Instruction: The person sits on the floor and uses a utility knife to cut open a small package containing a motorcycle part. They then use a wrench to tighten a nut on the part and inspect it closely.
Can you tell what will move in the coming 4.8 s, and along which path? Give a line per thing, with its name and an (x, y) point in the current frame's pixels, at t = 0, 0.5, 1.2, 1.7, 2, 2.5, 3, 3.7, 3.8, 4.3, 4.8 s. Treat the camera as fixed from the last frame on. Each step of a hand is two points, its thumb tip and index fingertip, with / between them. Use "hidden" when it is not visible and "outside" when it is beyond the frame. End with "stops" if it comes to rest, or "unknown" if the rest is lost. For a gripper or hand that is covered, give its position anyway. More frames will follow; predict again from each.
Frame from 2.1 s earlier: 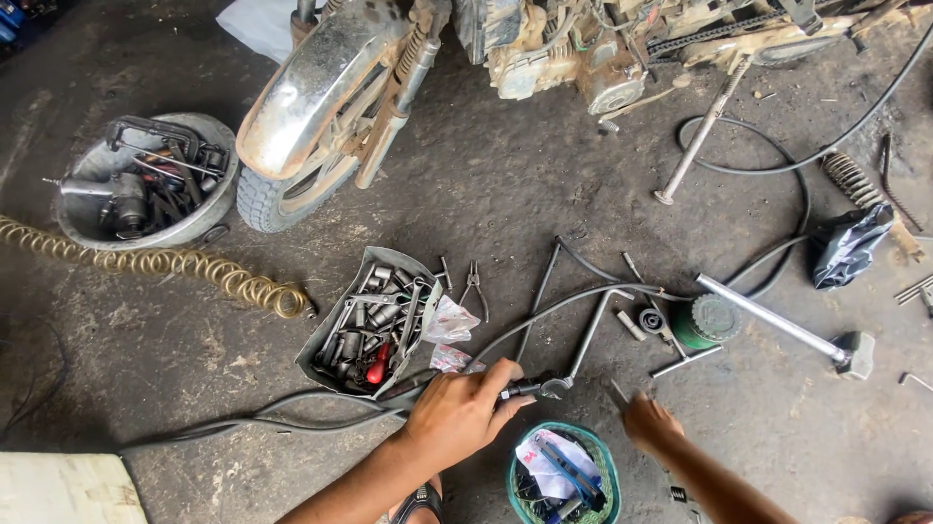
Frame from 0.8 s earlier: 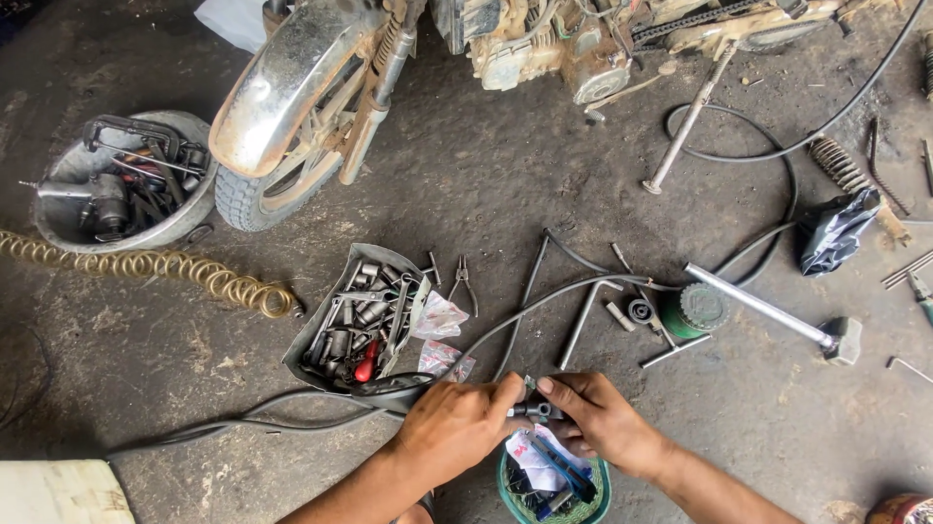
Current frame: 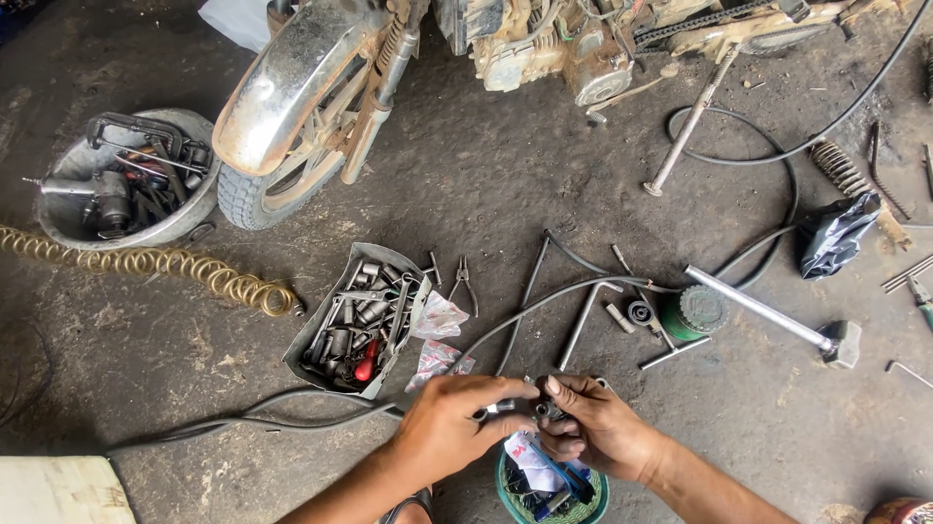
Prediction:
black motorcycle side mirror with threaded stem: (493, 409) (486, 414) (508, 450) (418, 420) (390, 383) (409, 367) (516, 424) (452, 396) (452, 394) (454, 388) (450, 379)
small black mirror mounting bracket: (551, 412) (539, 422) (548, 445) (554, 424) (565, 423) (573, 415) (555, 416) (557, 434) (559, 436) (565, 448) (559, 430)
left hand: (526, 425)/(527, 390) (530, 428)/(527, 406) (548, 458)/(544, 426) (542, 445)/(532, 418) (499, 421)/(510, 401) (506, 417)/(516, 391) (562, 433)/(555, 403) (568, 449)/(549, 420) (568, 450)/(549, 420) (550, 468)/(564, 434) (540, 457)/(559, 433)
right hand: (548, 381)/(551, 411) (540, 404)/(541, 444) (512, 401)/(508, 416) (536, 373)/(539, 403) (565, 374)/(552, 394) (558, 370)/(550, 403) (565, 394)/(544, 395) (542, 385)/(516, 415) (541, 384)/(511, 416) (538, 378)/(527, 409) (545, 375)/(537, 405)

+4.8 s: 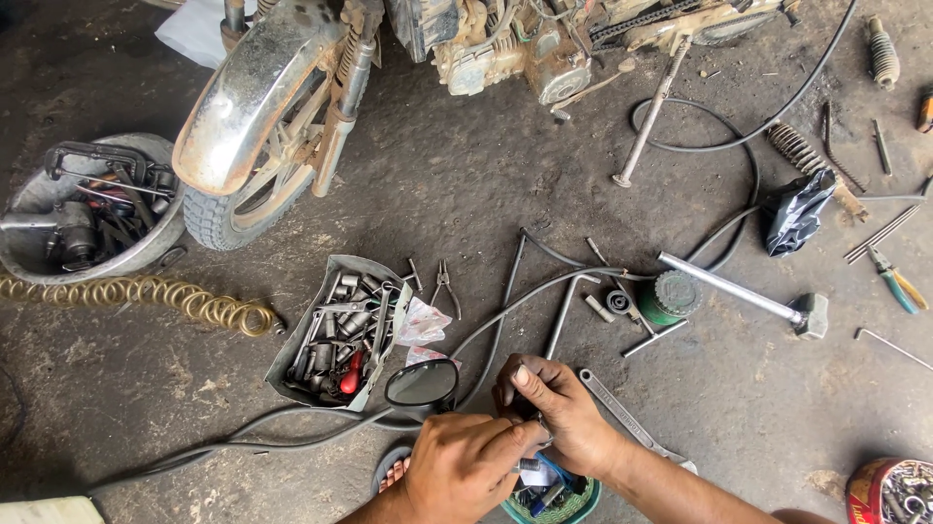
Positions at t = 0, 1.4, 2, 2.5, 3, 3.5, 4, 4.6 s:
black motorcycle side mirror with threaded stem: (424, 384) (387, 432) (382, 439) (382, 425) stops
small black mirror mounting bracket: (536, 425) (536, 393) (523, 406) (529, 404) (530, 402) (528, 404) (527, 400) (519, 405)
left hand: (519, 453)/(534, 428) (510, 410)/(491, 389) (505, 415)/(490, 387) (500, 419)/(486, 378) (489, 415)/(482, 380) (488, 406)/(481, 375) (491, 411)/(483, 377) (484, 413)/(479, 369)
right hand: (519, 371)/(514, 402) (524, 412)/(525, 384) (519, 424)/(520, 392) (520, 411)/(520, 391) (519, 399)/(524, 395) (508, 418)/(510, 390) stops

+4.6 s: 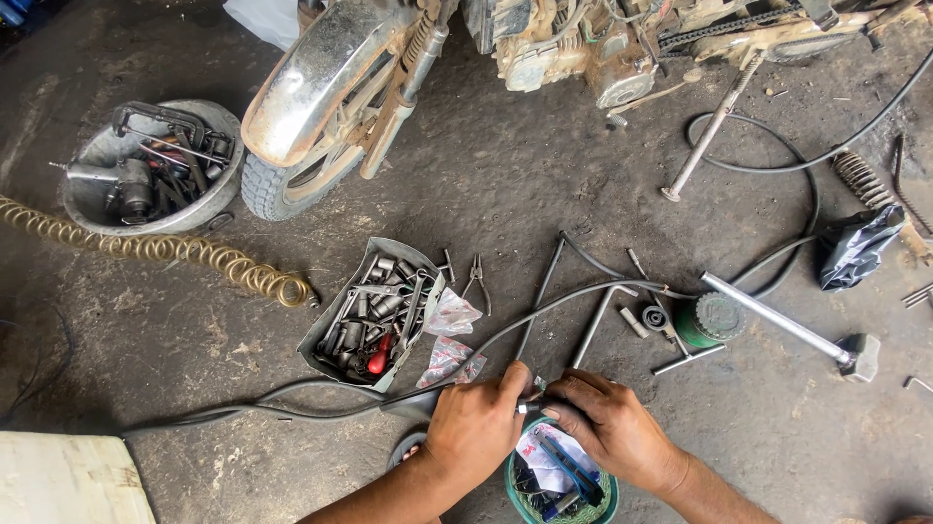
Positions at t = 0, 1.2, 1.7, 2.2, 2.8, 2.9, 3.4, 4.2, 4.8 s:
black motorcycle side mirror with threaded stem: (413, 405) (411, 418) (412, 426) (411, 432) (412, 438) (413, 424) (416, 411) (413, 429) (411, 442)
left hand: (516, 412)/(517, 367) (515, 419)/(515, 374) (520, 424)/(520, 369) (523, 424)/(518, 382) (524, 423)/(517, 387) (519, 422)/(515, 385) (515, 413)/(518, 376) (514, 421)/(513, 378) (521, 428)/(512, 391)
right hand: (547, 417)/(549, 397) (550, 429)/(545, 403) (552, 435)/(549, 413) (551, 436)/(545, 411) (550, 426)/(544, 399) (549, 425)/(540, 384) (556, 418)/(559, 421) (546, 437)/(538, 408) (547, 440)/(540, 414)

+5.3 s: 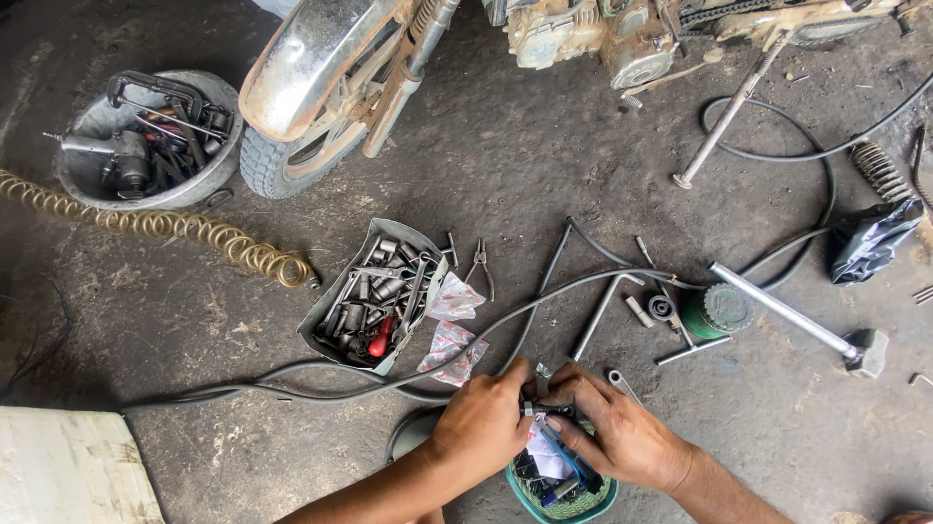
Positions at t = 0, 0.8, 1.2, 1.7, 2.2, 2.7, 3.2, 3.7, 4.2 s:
black motorcycle side mirror with threaded stem: (415, 432) (417, 412) (417, 418) (416, 438) (417, 339) (420, 369) (425, 465) (427, 464) (424, 458)
small black mirror mounting bracket: (555, 410) (560, 413) (557, 415) (552, 414) (569, 415) (563, 401) (550, 395) (552, 395) (567, 395)
left hand: (528, 421)/(519, 380) (524, 420)/(522, 379) (523, 417)/(525, 365) (528, 425)/(522, 387) (521, 386)/(520, 383) (511, 382)/(521, 360) (536, 409)/(518, 388) (537, 404)/(526, 388) (544, 411)/(529, 392)
right hand: (554, 429)/(550, 402) (550, 434)/(547, 395) (555, 438)/(548, 405) (559, 432)/(542, 398) (569, 402)/(570, 426) (559, 412)/(549, 411) (566, 411)/(554, 378) (563, 415)/(561, 391) (564, 418)/(562, 413)

